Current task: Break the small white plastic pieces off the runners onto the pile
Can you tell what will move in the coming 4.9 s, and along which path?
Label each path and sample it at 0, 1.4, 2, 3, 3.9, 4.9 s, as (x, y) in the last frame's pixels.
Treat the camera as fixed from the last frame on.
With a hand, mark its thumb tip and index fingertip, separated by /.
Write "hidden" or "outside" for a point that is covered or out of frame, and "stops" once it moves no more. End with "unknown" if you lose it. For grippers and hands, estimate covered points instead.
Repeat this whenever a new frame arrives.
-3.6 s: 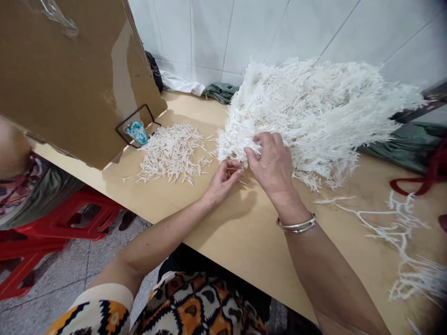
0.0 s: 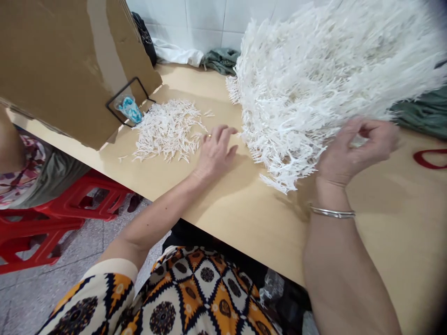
large heap of white plastic runners: (332, 84) (330, 83) (326, 91) (304, 107) stops
branched white plastic runner sprig: hidden hidden (233, 166) (246, 173) (245, 174) (252, 172)
left hand: (233, 146)/(235, 133) (218, 129)/(214, 121) (231, 160)/(225, 166) (243, 167)/(236, 164) (244, 159)/(237, 162) (226, 136)/(218, 131)
right hand: (337, 117)/(315, 122) (293, 135)/(288, 119) (281, 143)/(280, 135) (240, 174)/(242, 162) (242, 163)/(244, 172) (248, 162)/(248, 166)

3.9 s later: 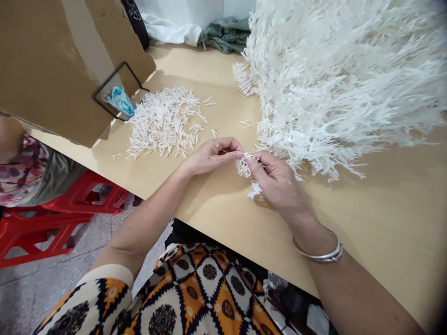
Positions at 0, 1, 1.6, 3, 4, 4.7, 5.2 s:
left hand: (249, 155)/(240, 158) (227, 127)/(218, 122) (251, 156)/(240, 161) (247, 159)/(242, 164) (257, 157)/(250, 156) (226, 133)/(221, 143) (244, 147)/(243, 147)
right hand: (246, 159)/(248, 169) (254, 157)/(253, 161) (253, 158)/(259, 160) (251, 160)/(259, 159) (252, 158)/(260, 152) (248, 167)/(249, 174) (250, 162)/(247, 164)

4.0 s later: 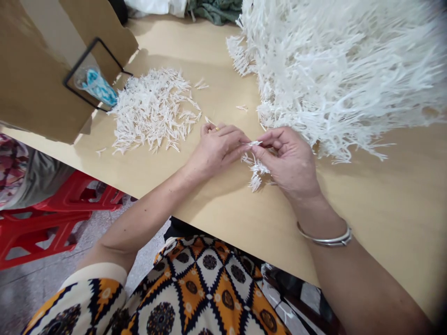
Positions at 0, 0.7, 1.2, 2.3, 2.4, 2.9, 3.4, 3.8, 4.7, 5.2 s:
branched white plastic runner sprig: (256, 161) (251, 169) (251, 161) (251, 163) (256, 157) (256, 153) (257, 162) (263, 155) (259, 154) (260, 159)
left hand: (254, 146)/(247, 145) (219, 121)/(215, 132) (240, 135)/(239, 136) (217, 119)/(217, 114) (235, 130)/(234, 127) (253, 143)/(242, 145) (258, 153)/(241, 156) (221, 119)/(214, 104) (245, 134)/(233, 142) (254, 144)/(244, 149)
right hand: (248, 147)/(257, 140) (245, 157)/(246, 165) (246, 152)/(243, 154) (247, 153)/(246, 156) (253, 146)/(253, 150) (251, 148)/(258, 154) (254, 144)/(256, 147) (262, 139)/(262, 137) (261, 139)/(262, 139) (254, 144)/(256, 144)

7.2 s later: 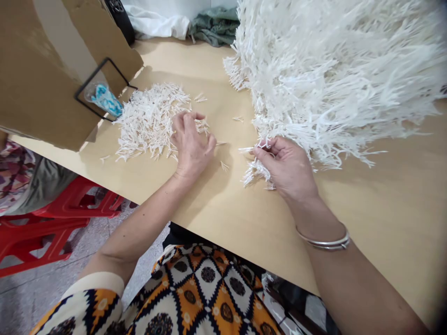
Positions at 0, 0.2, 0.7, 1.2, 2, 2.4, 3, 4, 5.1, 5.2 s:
branched white plastic runner sprig: (258, 164) (258, 163) (253, 165) (264, 169) (268, 167) (267, 158) (266, 159) stops
left hand: (218, 131)/(210, 124) (248, 151)/(241, 148) (259, 163)/(242, 172) (205, 124)/(202, 126) (239, 144)/(233, 141) (254, 156)/(245, 158) (253, 163)/(248, 149) (252, 155)/(238, 156) (250, 160)/(243, 164) (253, 163)/(245, 167)
right hand: (253, 152)/(259, 151) (252, 151)/(256, 152) (252, 149)/(258, 151) (259, 155)/(260, 144) (261, 157)/(260, 157) (269, 140)/(260, 140) (256, 151)/(258, 154) (250, 155)/(250, 155) (251, 154)/(252, 157) (258, 150)/(258, 153)

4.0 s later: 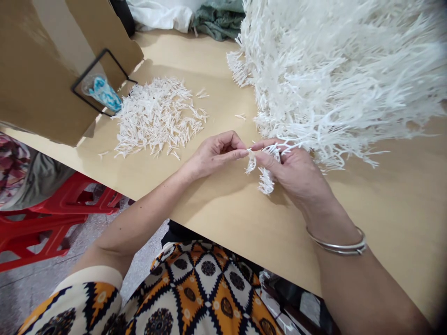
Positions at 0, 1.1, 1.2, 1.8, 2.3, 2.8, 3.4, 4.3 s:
left hand: (255, 153)/(240, 154) (252, 158)/(244, 162) (255, 162)/(247, 165) (255, 158)/(245, 158) (260, 160)/(245, 156) (252, 155)/(242, 157) (247, 156)/(244, 158) (237, 137)/(233, 130)
right hand: (252, 153)/(251, 153) (253, 152)/(253, 155) (259, 149)/(260, 152) (255, 150)/(257, 150) (253, 156)/(254, 153) (262, 149)/(263, 148) (255, 156)/(257, 153) unknown

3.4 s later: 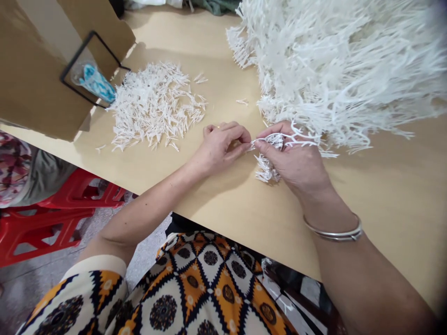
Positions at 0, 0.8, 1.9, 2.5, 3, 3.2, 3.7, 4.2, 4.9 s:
branched white plastic runner sprig: (272, 149) hidden (277, 146) (275, 144) (265, 142) (262, 141) (269, 135) (258, 131) (258, 137)
left hand: (249, 145)/(246, 147) (238, 124)/(233, 117) (251, 128)/(243, 127) (259, 135)/(248, 136) (205, 102)/(183, 79) (242, 122)/(234, 105) (256, 139)/(247, 128) (238, 123)/(230, 114) (256, 137)/(251, 132)

